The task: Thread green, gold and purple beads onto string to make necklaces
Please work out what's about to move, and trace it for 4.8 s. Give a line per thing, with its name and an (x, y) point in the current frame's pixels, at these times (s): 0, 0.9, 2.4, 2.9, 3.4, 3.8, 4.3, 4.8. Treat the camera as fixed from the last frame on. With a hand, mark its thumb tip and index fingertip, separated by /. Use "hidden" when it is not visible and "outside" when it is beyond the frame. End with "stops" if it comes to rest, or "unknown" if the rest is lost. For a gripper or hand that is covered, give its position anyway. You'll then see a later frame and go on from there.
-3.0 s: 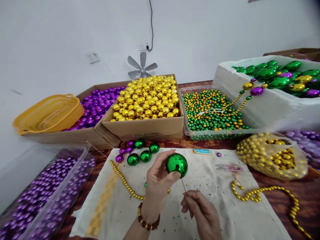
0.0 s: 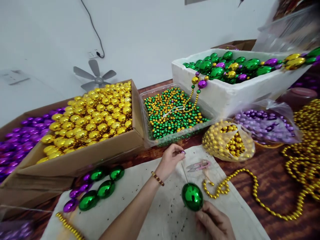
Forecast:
large green bead: (192, 197) (171, 211) outside stops
long needle with string: (186, 178) (156, 198) hidden hidden (155, 190) (148, 199) (150, 202) (150, 208)
small purple bead: (183, 153) (141, 185) (156, 237) stops
large gold bead: hidden hidden hidden hidden (106, 159) (120, 175) (123, 182) (124, 196)
left hand: (185, 154)/(185, 150) (136, 184)/(143, 182) (146, 203)/(145, 199) (119, 128)/(116, 126) (98, 156)/(111, 147) (113, 173)/(123, 164) (118, 179)/(127, 169) (126, 197)/(127, 184)
right hand: (200, 211)/(199, 221) (173, 238)/outside unknown

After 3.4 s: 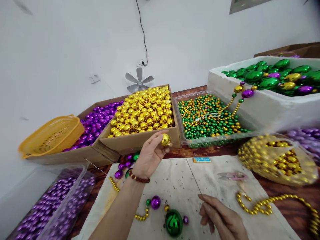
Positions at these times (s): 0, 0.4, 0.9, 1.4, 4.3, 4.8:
long needle with string: (194, 177) (188, 182) (189, 185) (189, 190) hidden (206, 174)
large gold bead: (166, 140) (172, 155) (174, 160) (178, 170) hidden (216, 189)
handful of small green beads: hidden hidden hidden hidden (198, 132) (172, 159)
left hand: (163, 136)/(168, 132) (168, 152)/(173, 148) (172, 157)/(176, 152) (180, 171)/(178, 162) (196, 121)/(206, 122) (179, 158)/(180, 161)
right hand: (208, 206)/(198, 199) (205, 213)/(195, 203) (204, 210)/(195, 202) (199, 210)/(192, 207) unknown

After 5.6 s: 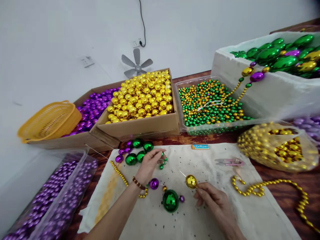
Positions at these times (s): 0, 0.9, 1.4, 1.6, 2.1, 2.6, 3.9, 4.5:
long needle with string: (185, 175) (183, 178) (178, 175) (177, 165) (178, 167) (175, 169) (175, 151) (213, 165)
small green bead: hidden (165, 159) (174, 164) (189, 172) (190, 174) (187, 180) (185, 171) (198, 180)
large purple bead: (119, 159) (119, 159) (119, 159) (119, 159) (116, 159) (160, 154) (178, 159) (207, 172)
left hand: (163, 153)/(165, 152) (159, 159)/(163, 155) (171, 171)/(171, 164) (140, 160)/(142, 156) (122, 160)/(116, 155) (159, 158)/(155, 147) (174, 160)/(174, 153) (209, 169)/(211, 169)
right hand: (200, 189)/(196, 192) (196, 194)/(193, 196) (191, 193)/(188, 192) (191, 189)/(189, 190) (193, 191)/(192, 192) (194, 193)/(192, 198) (189, 188)/(188, 192) (224, 157)/(220, 157)

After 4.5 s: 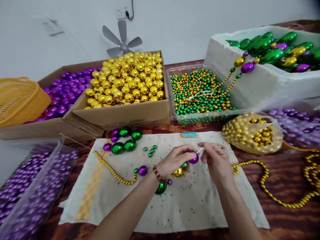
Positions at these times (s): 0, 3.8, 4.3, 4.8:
long needle with string: (200, 151) hidden hidden (220, 142)
large gold bead: (178, 172) (133, 225) stops
small green bead: (185, 165) (145, 219) stops
large purple bead: (194, 158) (152, 221) stops
handful of small purple beads: hidden hidden outside (129, 166)

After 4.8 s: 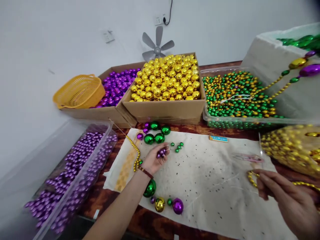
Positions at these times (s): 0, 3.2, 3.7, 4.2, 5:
long needle with string: (261, 148) hidden hidden (232, 156) (210, 149)
handful of small purple beads: (162, 153) (168, 151) stops
handful of small gold and green beads: hidden hidden hidden (239, 102) (196, 146)
left hand: (163, 145)/(167, 145) (241, 100)/(233, 97) (249, 96)/(244, 95) (254, 89)/(260, 92) (199, 147)/(199, 144)

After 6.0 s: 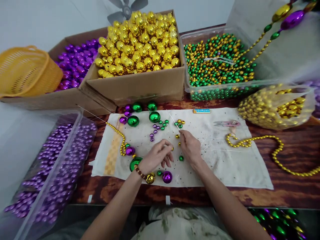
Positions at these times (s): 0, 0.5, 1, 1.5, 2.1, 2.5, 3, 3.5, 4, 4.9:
long needle with string: (178, 127) (185, 128) (203, 140) (188, 147) (196, 146) (203, 145) (212, 144) (199, 156) (186, 169) (189, 174)
small gold bead: hidden (191, 161) (191, 161) (191, 161) (191, 161) (191, 161) (192, 162) (171, 147) (164, 151) (168, 151)
medium green bead: (154, 117) (162, 113) (179, 109) (187, 110) stops
left hand: (173, 146)/(174, 149) (169, 148)/(171, 149) (166, 143)/(169, 141) (179, 144)/(184, 143) (177, 132)/(175, 126) (179, 127)/(176, 120) (194, 164)/(195, 163) (170, 149)/(174, 142) (161, 153)/(165, 146) (166, 150)/(170, 149)
right hand: (181, 135)/(177, 132) (185, 135)/(182, 134) (204, 151)/(202, 150) (192, 158)/(191, 160) (206, 155)/(203, 157) (210, 157)/(205, 156) (212, 160)/(208, 157) (287, 181)/(289, 170) (200, 192)/(194, 188) (202, 193)/(195, 188)

